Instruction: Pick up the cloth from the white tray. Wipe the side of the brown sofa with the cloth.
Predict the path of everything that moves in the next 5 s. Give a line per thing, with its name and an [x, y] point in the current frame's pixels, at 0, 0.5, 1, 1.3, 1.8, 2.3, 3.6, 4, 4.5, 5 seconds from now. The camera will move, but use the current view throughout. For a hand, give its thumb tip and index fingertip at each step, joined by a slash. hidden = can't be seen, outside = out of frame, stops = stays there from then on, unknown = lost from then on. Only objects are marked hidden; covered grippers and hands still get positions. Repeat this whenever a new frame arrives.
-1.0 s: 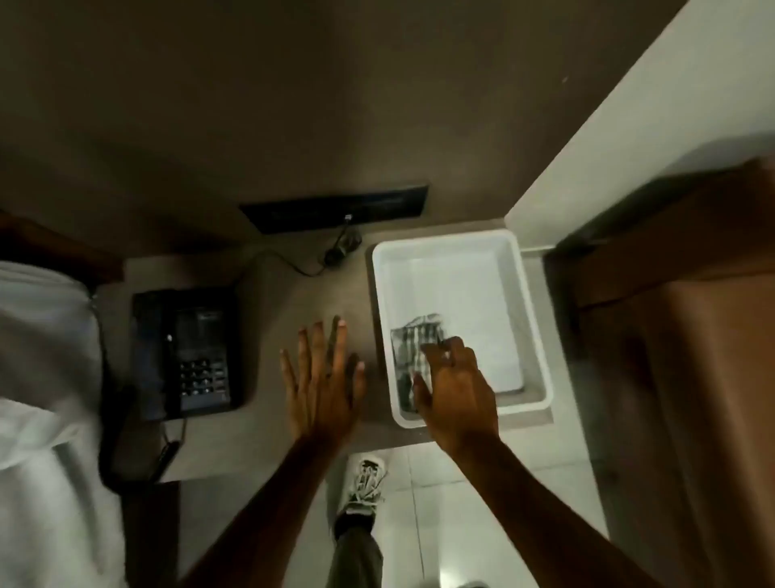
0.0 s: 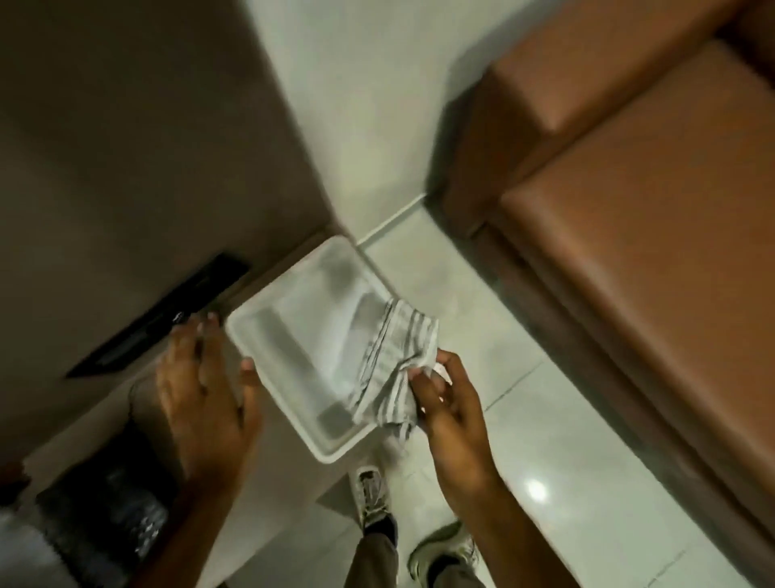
striped grey and white cloth: [394, 364] outside [662, 438] [658, 451] [664, 464] [685, 486] [751, 548] [694, 473] [685, 464] [655, 432]
left hand: [240, 360]/[206, 326] outside outside outside outside outside outside outside outside outside
right hand: [415, 375]/[410, 356] outside [664, 450]/[661, 443] [662, 450]/[654, 447] [666, 461]/[668, 469] [693, 491]/[685, 489] [753, 543]/[756, 552] [691, 463]/[707, 483] [679, 455]/[701, 474] [640, 438]/[641, 448]

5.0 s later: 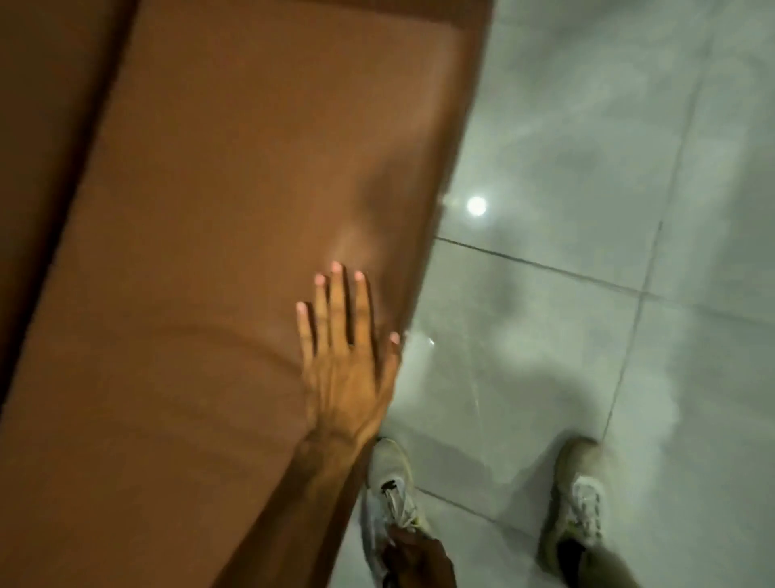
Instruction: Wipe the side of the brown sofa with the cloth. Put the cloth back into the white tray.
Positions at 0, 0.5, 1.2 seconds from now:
striped grey and white cloth: [380, 533] outside outside
left hand: [390, 328]/[350, 274] outside outside
right hand: [398, 550]/[409, 563] outside outside

